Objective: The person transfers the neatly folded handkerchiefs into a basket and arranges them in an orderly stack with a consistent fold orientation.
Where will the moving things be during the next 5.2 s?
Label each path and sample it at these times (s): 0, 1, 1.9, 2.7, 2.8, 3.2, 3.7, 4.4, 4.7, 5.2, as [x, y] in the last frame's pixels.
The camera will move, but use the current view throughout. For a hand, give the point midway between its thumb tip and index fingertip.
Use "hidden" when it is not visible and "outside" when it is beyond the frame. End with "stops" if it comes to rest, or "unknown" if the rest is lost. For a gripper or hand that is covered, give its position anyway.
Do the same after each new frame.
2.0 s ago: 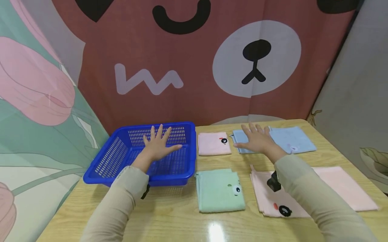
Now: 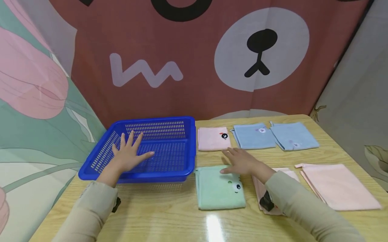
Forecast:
left hand: [149, 142] [131, 146] [122, 147] [114, 152] [113, 152] [108, 152] [106, 154] stops

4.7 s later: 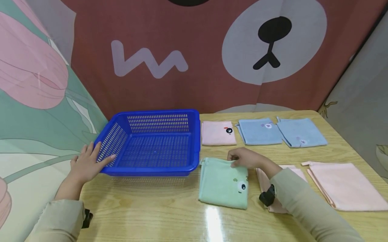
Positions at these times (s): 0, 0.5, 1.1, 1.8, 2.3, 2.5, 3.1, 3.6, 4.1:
folded green handkerchief: [224, 183] [226, 181] [228, 178] [229, 174] [228, 172] [229, 170] [228, 165] [227, 162] [227, 160]
right hand: [232, 165] [234, 163] [237, 159] [238, 155] [238, 153] [239, 152] [239, 147] [239, 143] [240, 142]

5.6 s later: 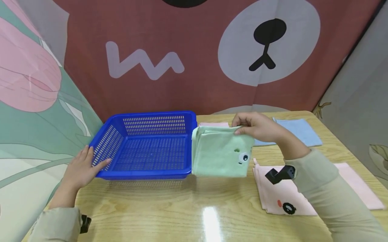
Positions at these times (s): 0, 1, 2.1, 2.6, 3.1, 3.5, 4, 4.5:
folded green handkerchief: [221, 152] [208, 144] [189, 137] [184, 135] [178, 132] [174, 132] [169, 134] [165, 139]
right hand: [235, 132] [224, 126] [207, 120] unknown

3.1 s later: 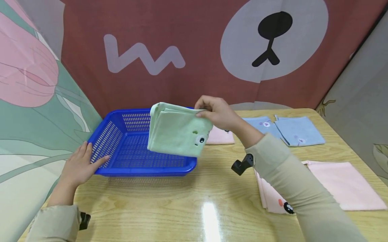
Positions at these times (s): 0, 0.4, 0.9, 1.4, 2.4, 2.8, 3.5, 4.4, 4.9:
folded green handkerchief: [178, 130] [174, 130] [169, 132] [165, 137] [165, 148] [165, 151] stops
right hand: [197, 114] [192, 114] [186, 116] [181, 121] [177, 133] [175, 136] [174, 140] [172, 143] [171, 142]

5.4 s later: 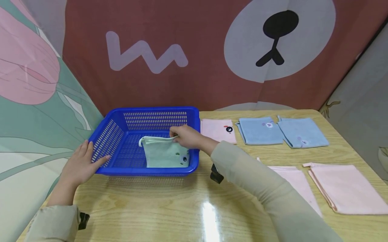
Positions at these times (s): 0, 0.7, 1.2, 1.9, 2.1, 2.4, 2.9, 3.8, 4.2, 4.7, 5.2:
right hand: [174, 141] [173, 142] [175, 140] [178, 137] [178, 137] [179, 136] [177, 133] [177, 132] [185, 128] [194, 124] [204, 122]

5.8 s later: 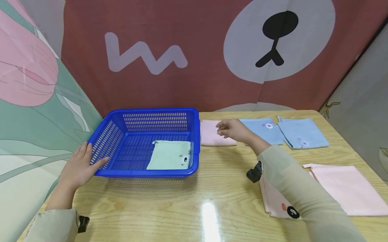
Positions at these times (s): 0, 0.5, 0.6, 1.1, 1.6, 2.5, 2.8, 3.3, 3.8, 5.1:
right hand: [218, 130] [224, 131] [225, 132] [230, 133] [232, 133] [235, 137] [234, 137] [233, 138] [232, 138] [228, 132]

